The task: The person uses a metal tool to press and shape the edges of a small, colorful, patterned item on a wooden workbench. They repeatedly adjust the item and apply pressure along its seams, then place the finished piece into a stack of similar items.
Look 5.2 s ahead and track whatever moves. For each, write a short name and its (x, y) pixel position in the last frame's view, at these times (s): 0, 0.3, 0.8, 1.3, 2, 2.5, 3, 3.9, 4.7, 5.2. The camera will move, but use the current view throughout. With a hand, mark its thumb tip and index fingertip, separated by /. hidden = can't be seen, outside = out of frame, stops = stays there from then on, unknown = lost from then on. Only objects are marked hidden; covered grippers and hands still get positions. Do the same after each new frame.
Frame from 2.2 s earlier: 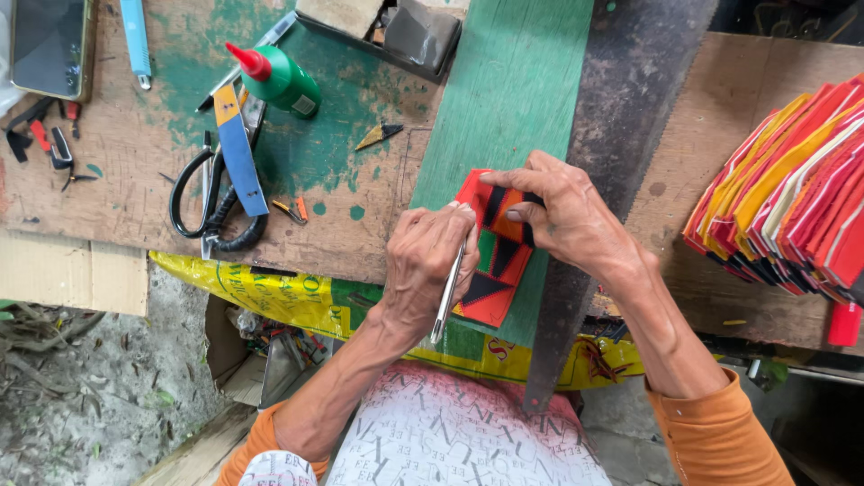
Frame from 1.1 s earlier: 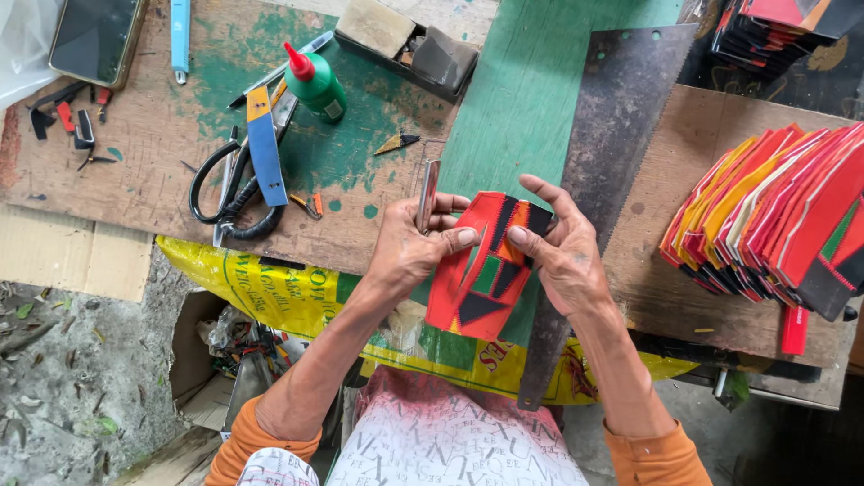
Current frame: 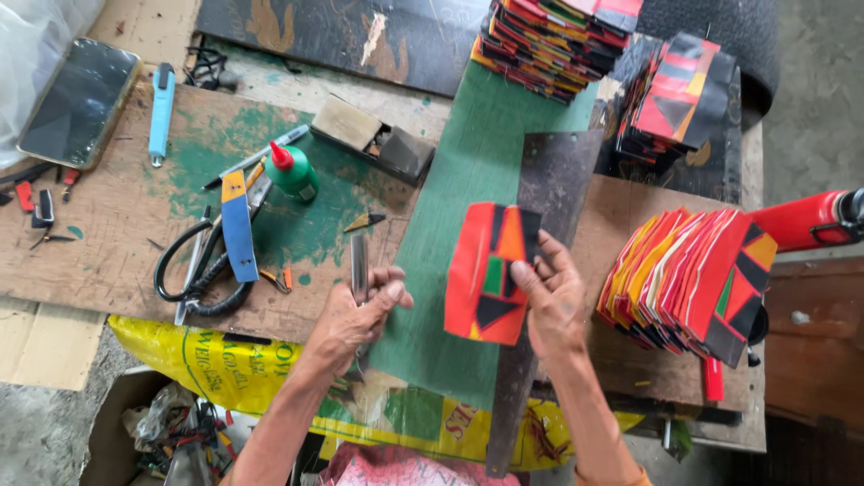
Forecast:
silver metal utility knife: (359, 277) (361, 284) (386, 289) (488, 175) (479, 203) (380, 247) (309, 305) (305, 295) (440, 388) (393, 363)
red patchwork piece with green square: (491, 274) (502, 173) (487, 156) (496, 144) (481, 149) (488, 158) (539, 129) (345, 258) (347, 250) (347, 250)
red patchwork piece with green triangle: (733, 288) (733, 288) (733, 288) (733, 288) (733, 288) (733, 288) (733, 288) (733, 288) (733, 288) (738, 270)
handleless steel saw blade: (543, 223) (543, 223) (543, 223) (543, 223) (543, 223) (543, 223) (543, 223) (543, 223) (543, 223) (527, 257)
left hand: (397, 291)/(399, 280) (397, 294)/(399, 283) (416, 304)/(416, 294) (464, 190)/(453, 168) (450, 217)/(446, 194) (351, 250)/(366, 219) (286, 308)/(291, 295) (336, 306)/(333, 319) (454, 415)/(440, 419) (424, 399)/(418, 382)
right hand: (517, 267)/(533, 234) (532, 159)/(553, 136) (635, 349)/(636, 336) (522, 394)/(539, 365) (505, 381)/(514, 371) (495, 168)/(532, 104) (561, 121)/(586, 99) (411, 187)/(432, 121) (748, 330)/(758, 335) (741, 268)/(792, 220)

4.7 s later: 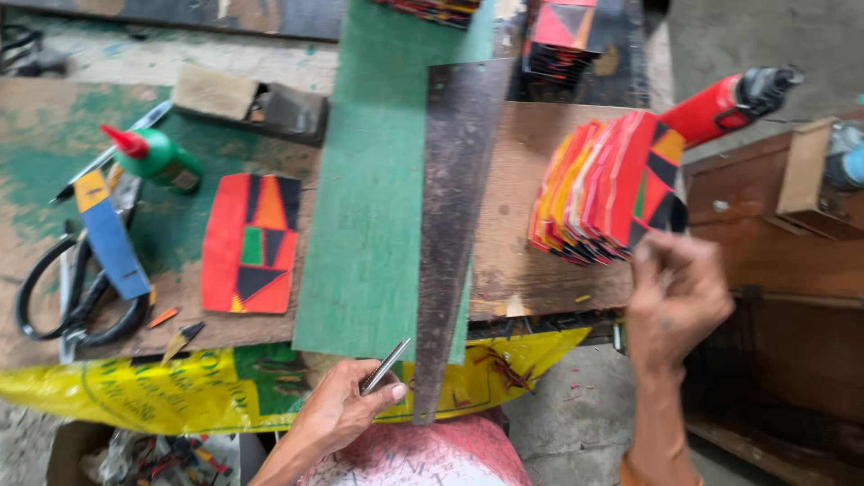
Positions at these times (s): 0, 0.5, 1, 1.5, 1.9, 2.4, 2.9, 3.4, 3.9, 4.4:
silver metal utility knife: (383, 369) (328, 356) (182, 308) (165, 303) (175, 295) (304, 357) (303, 353) (319, 367) (336, 367) (336, 365)
red patchwork piece with green triangle: (651, 186) (634, 192) (659, 215) (411, 284) (374, 268) (343, 240) stops
handleless steel saw blade: (452, 209) (427, 215) (360, 215) (351, 200) (358, 192) (397, 206) (403, 203) (400, 205) (414, 182) (414, 183)
left hand: (402, 391)/(390, 398) (368, 383)/(360, 368) (236, 329)/(250, 322) (227, 322)/(244, 313) (235, 321)/(251, 314) (341, 365)/(349, 370) (342, 364)/(352, 366) (347, 370)/(355, 378) (359, 367)/(362, 387) (361, 360)/(366, 382)
right hand: (644, 244)/(653, 246) (635, 189)/(670, 137) (719, 204)/(746, 168) (432, 355)/(438, 309) (371, 332)/(387, 285) (425, 263)/(439, 238) (384, 319)/(381, 274) (439, 265)/(450, 242) (394, 247)/(395, 211) (390, 243)/(393, 208)

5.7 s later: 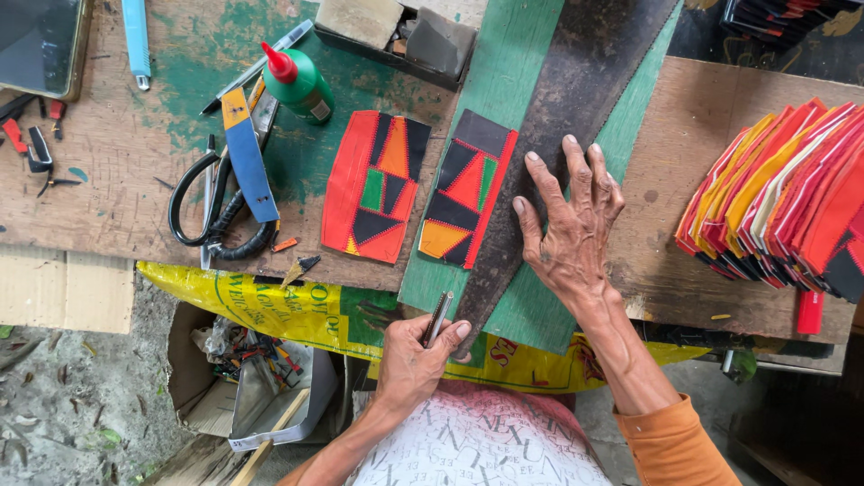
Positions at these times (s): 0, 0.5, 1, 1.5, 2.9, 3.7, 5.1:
silver metal utility knife: (437, 321) (435, 322) (393, 320) (404, 351) (462, 213) (480, 220) (454, 219)
left hand: (465, 324)/(464, 341) (466, 326)/(459, 347) (432, 299)/(422, 267) (439, 298)/(436, 283) (503, 169)/(498, 156) (515, 177)/(499, 176) (498, 176)/(492, 163)
right hand: (519, 203)/(531, 159) (494, 244)/(529, 159) (491, 249)/(520, 165) stops

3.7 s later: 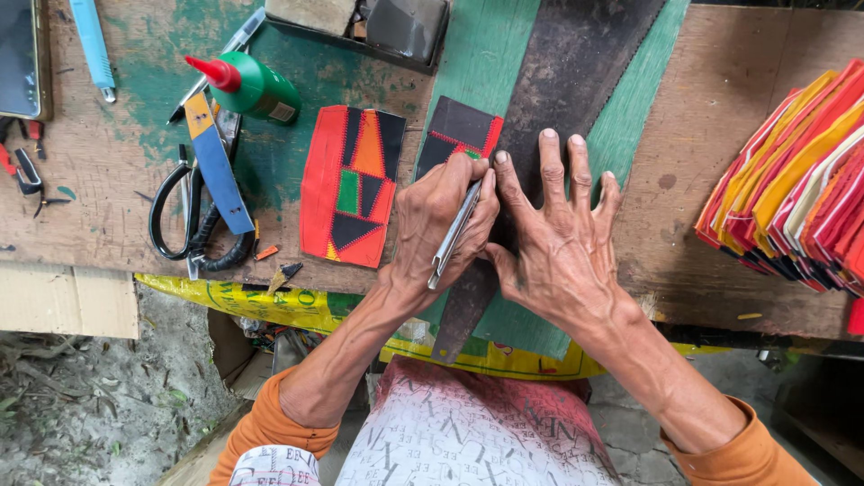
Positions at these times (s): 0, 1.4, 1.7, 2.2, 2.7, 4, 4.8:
silver metal utility knife: (456, 232) (428, 232) (438, 232) (453, 233) (455, 237) (438, 345) (442, 233)
left hand: (495, 179)/(476, 179) (475, 179)/(468, 163) (482, 181)/(477, 165) (492, 177)/(478, 175) (492, 183)/(478, 182) (460, 282)/(454, 276) (476, 183)/(469, 163)

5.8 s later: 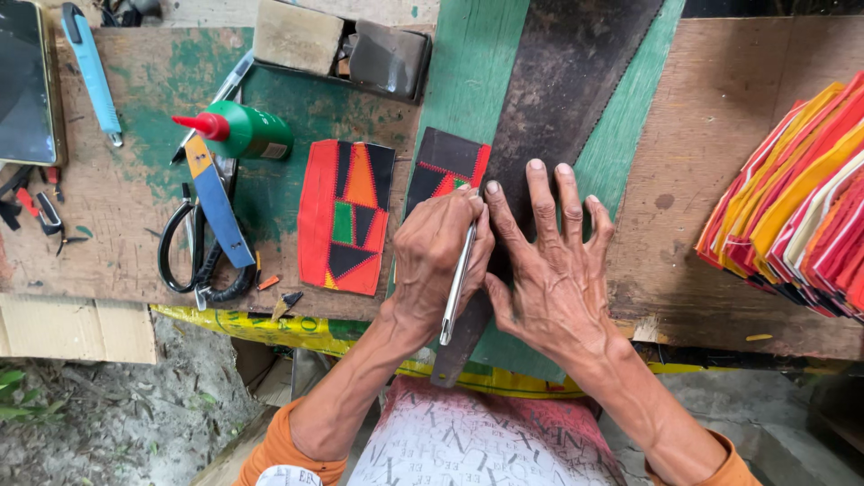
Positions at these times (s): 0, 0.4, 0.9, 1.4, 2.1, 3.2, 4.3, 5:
silver metal utility knife: (459, 281) (458, 272) (451, 295) (438, 377) (435, 377) (461, 273) (423, 298) (442, 376)
left hand: (486, 212)/(477, 204) (486, 214)/(476, 211) (483, 236)/(474, 228) (461, 312)/(452, 312) (460, 314)/(453, 307) (490, 217)/(478, 213) (468, 274)/(453, 268) (460, 318)/(453, 316)

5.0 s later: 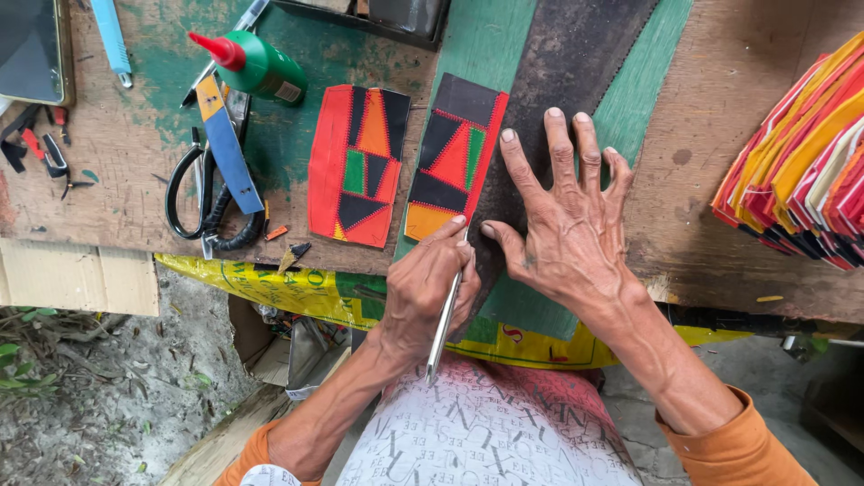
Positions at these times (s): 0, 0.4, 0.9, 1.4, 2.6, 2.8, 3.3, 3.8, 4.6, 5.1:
silver metal utility knife: (445, 317) (442, 316) (391, 365) (437, 327) (441, 316) (440, 316) (342, 365) (450, 261) (381, 73) (358, 56)
handleless steel saw blade: (559, 89) (559, 89) (576, 73) (580, 74) (595, 75) stops
left hand: (466, 260)/(460, 255) (471, 262)/(463, 256) (411, 326)/(413, 303) (461, 326)/(456, 341) (471, 320)/(464, 336) (472, 320)/(464, 336) (392, 352)/(368, 295) (370, 287)/(356, 231) (373, 66)/(393, 98) (361, 62)/(375, 89)
right hand: (492, 229)/(507, 137) (495, 230)/(514, 136) (512, 200)/(522, 143) (534, 191)/(538, 148) (536, 186)/(534, 132) (536, 185)/(534, 131) (545, 226)/(541, 190) (475, 328)/(462, 341) (411, 54)/outside (415, 51)/outside

